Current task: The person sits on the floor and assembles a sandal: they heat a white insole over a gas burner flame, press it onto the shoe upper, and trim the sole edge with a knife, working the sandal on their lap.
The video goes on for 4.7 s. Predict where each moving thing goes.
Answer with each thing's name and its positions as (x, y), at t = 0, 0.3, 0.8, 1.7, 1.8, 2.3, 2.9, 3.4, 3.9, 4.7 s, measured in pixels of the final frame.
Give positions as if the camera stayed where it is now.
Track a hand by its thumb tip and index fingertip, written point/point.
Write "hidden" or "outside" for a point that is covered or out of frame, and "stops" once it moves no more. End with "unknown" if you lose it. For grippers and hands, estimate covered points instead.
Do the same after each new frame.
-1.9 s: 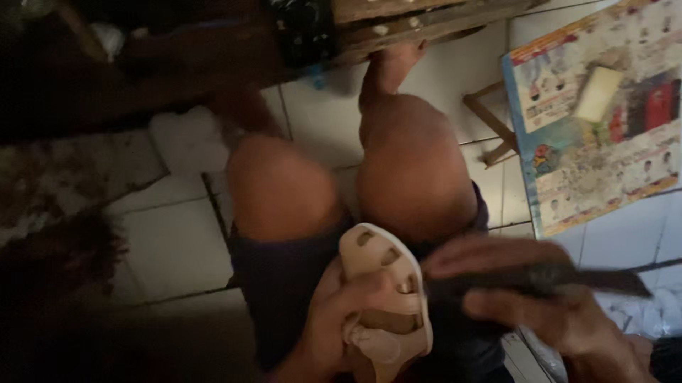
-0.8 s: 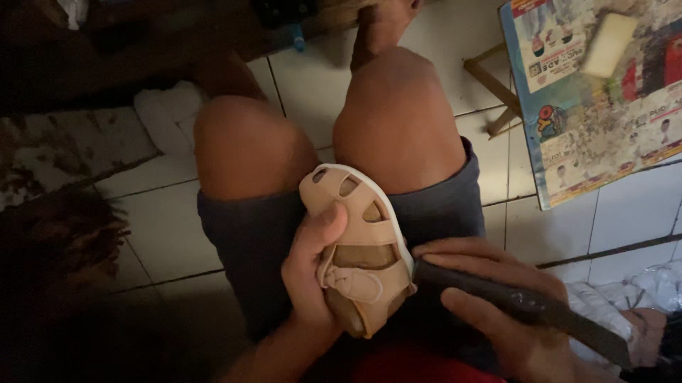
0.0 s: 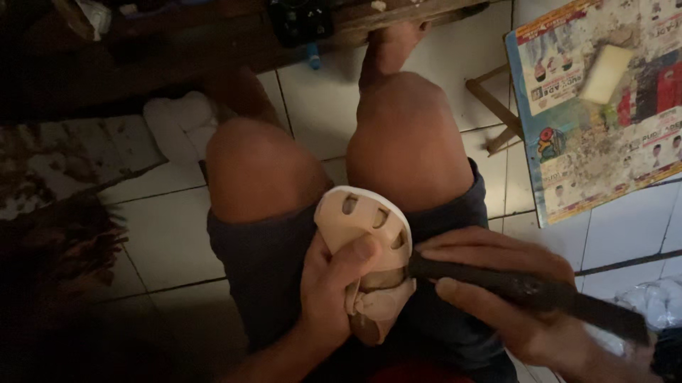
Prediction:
tan sandal with white sole: (365, 263) (369, 263) (371, 267) (384, 260) (385, 261) (398, 264) (398, 265) (293, 278) (323, 185) (321, 191)
black metal hammer-like tool: (527, 289) (528, 262) (533, 236) (564, 216) (562, 209) (559, 193) (551, 195) (553, 238) (509, 277) (494, 282)
left hand: (365, 241)/(372, 221) (365, 237)/(376, 217) (373, 249)/(378, 219) (415, 275)/(402, 243) (412, 273)/(398, 239) (428, 285)/(403, 246) (422, 292)/(405, 255) (247, 346)/(209, 191) (326, 174)/(293, 132) (344, 188)/(277, 135)
right hand: (447, 282)/(431, 252) (460, 258)/(439, 232) (468, 250)/(437, 229) (464, 261)/(437, 240) (475, 255)/(438, 234) (470, 252)/(434, 238) (485, 245)/(445, 229) (523, 233)/(457, 209) (486, 265)/(443, 214) (459, 273)/(427, 233)

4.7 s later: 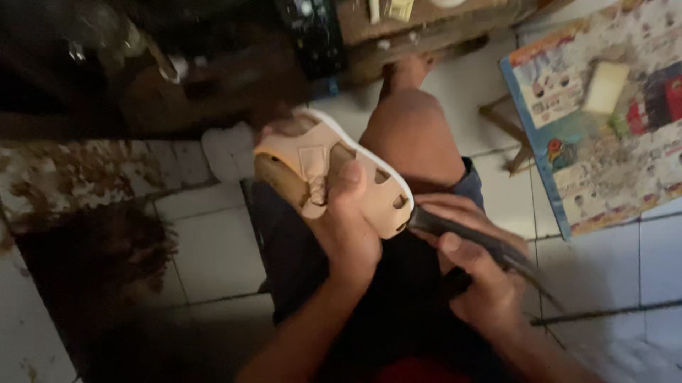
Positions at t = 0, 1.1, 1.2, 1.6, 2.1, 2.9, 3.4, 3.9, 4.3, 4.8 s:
tan sandal with white sole: (332, 176) (353, 191) (351, 204) (354, 212) (356, 215) (355, 219) (356, 227) (360, 212) (397, 229) (446, 206)
black metal hammer-like tool: (482, 247) (528, 224) (533, 230) (524, 241) (524, 257) (511, 202) (513, 230) (514, 201) (550, 163) (579, 173)
left hand: (348, 167)/(300, 136) (388, 218)/(307, 147) (353, 220)/(301, 145) (348, 221)/(337, 155) (348, 219)/(346, 154) (350, 220)/(367, 161) (355, 232)/(361, 168) (393, 230)/(385, 167) (425, 283)/(395, 175) (498, 273)/(443, 134)
right hand: (449, 238)/(423, 210) (464, 245)/(437, 226) (481, 245)/(445, 228) (441, 246)/(424, 223) (450, 251)/(435, 229) (431, 230)/(411, 211) (442, 244)/(421, 218) (423, 215)/(406, 202) (527, 142)/(528, 129) (499, 222)/(542, 145)

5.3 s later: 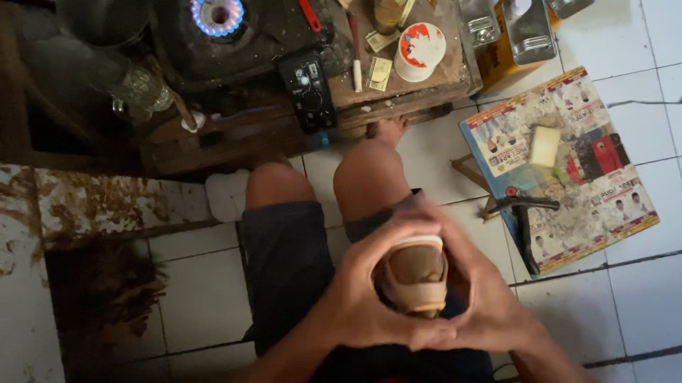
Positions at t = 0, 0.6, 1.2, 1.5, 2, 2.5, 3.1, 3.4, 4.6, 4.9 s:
tan sandal with white sole: (413, 274) (414, 299) (429, 199) (433, 199) (393, 322) (343, 256) (334, 242) (329, 238) (375, 266) (381, 263)
left hand: (436, 326)/(428, 231) (386, 295)/(369, 206) (442, 218)/(438, 165) (443, 218)/(433, 163) (348, 301)/(394, 234) (329, 271)/(313, 195) (327, 263)/(306, 201) (312, 258)/(292, 198) (392, 279)/(338, 231) (391, 259)/(344, 231)
right hand: (422, 337)/(431, 208) (415, 352)/(422, 257) (440, 194)/(434, 138) (435, 202)/(430, 153) (437, 290)/(412, 230) (407, 268)/(371, 229) (396, 268)/(360, 223) (396, 259)/(369, 214) (423, 330)/(393, 249) (421, 322)/(391, 253)

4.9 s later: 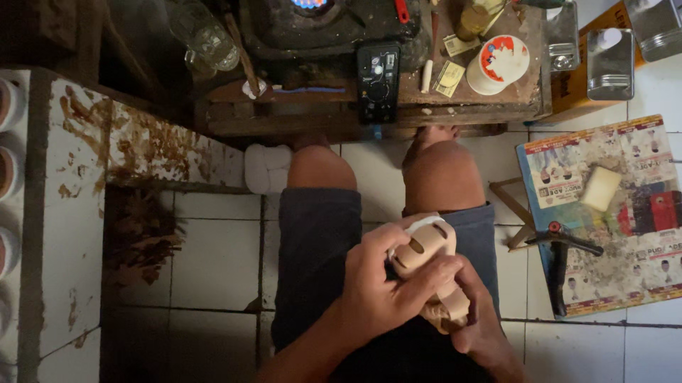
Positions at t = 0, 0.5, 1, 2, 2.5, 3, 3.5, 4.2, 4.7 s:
tan sandal with white sole: (432, 271) (434, 270) (452, 309) (648, 267) (644, 265) (527, 196) (503, 229) (273, 299) outside
left hand: (452, 271)/(410, 231) (386, 228)/(417, 190) (425, 330)/(431, 257) (457, 278)/(461, 248) (446, 268)/(452, 249) (515, 209)/(511, 178) (533, 249)/(525, 204) outside/(236, 270) outside
right hand: (462, 339)/(431, 262) (489, 322)/(422, 272) (465, 375)/(487, 266) outside/(654, 264) (646, 275)/(675, 279) (557, 240)/(533, 224) (512, 221)/(511, 169) (322, 233)/(291, 206) outside

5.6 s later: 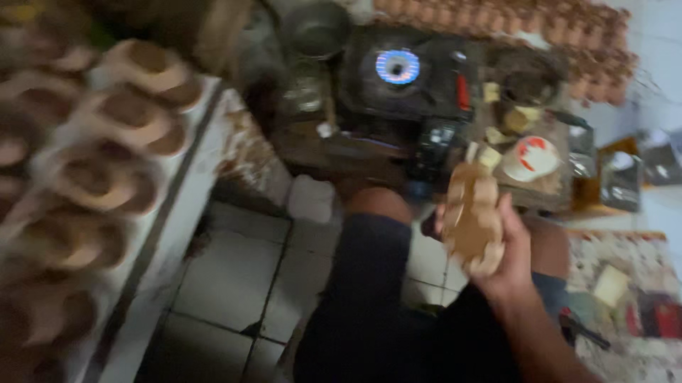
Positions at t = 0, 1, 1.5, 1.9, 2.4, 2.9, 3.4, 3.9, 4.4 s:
tan sandal upper on a last: (472, 220) (548, 175) (529, 173) (507, 169) (498, 166) (483, 167) (482, 168) (463, 169) (464, 132)
white ribbed sole: hidden hidden (307, 195) (384, 45) (387, 48) (374, 28) (345, 38) (395, 55) (385, 48)
left hand: (133, 350)/(41, 343) (320, 202)/(303, 199) (307, 193)/(303, 188) (386, 71)/(370, 36) (401, 56)/(353, 3) (379, 48)/(360, 8) (360, 35)/(333, 30) (398, 70)/(377, 30) (386, 75)/(371, 31)
right hand: (512, 196)/(462, 186) (591, 165)/(536, 152) (569, 163)/(522, 150) (540, 153)/(502, 142) (531, 149)/(497, 139) (517, 149)/(480, 141) (516, 150)/(476, 145) (495, 151)/(457, 146) (492, 109)/(461, 105)

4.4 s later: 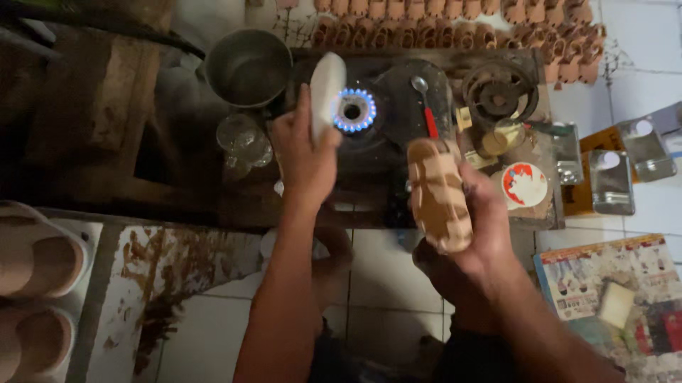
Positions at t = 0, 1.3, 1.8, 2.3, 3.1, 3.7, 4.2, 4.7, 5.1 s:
tan sandal upper on a last: (439, 195) (316, 87) (324, 60) (366, 114) (462, 382) outside outside outside outside
white ribbed sole: (326, 96) (265, 129) (270, 128) (296, 131) outside outside outside outside outside
left hand: (333, 127)/(304, 79) (233, 110)/(247, 93) (227, 114)/(252, 95) (249, 116)/(279, 93) (381, 371)/(402, 311) outside/(404, 352) outside/(402, 349) outside outside
right hand: (467, 162)/(429, 156) (312, 109)/(301, 73) (312, 61)/(334, 52) (352, 108)/(373, 98) outside/(484, 346) outside outside outside outside

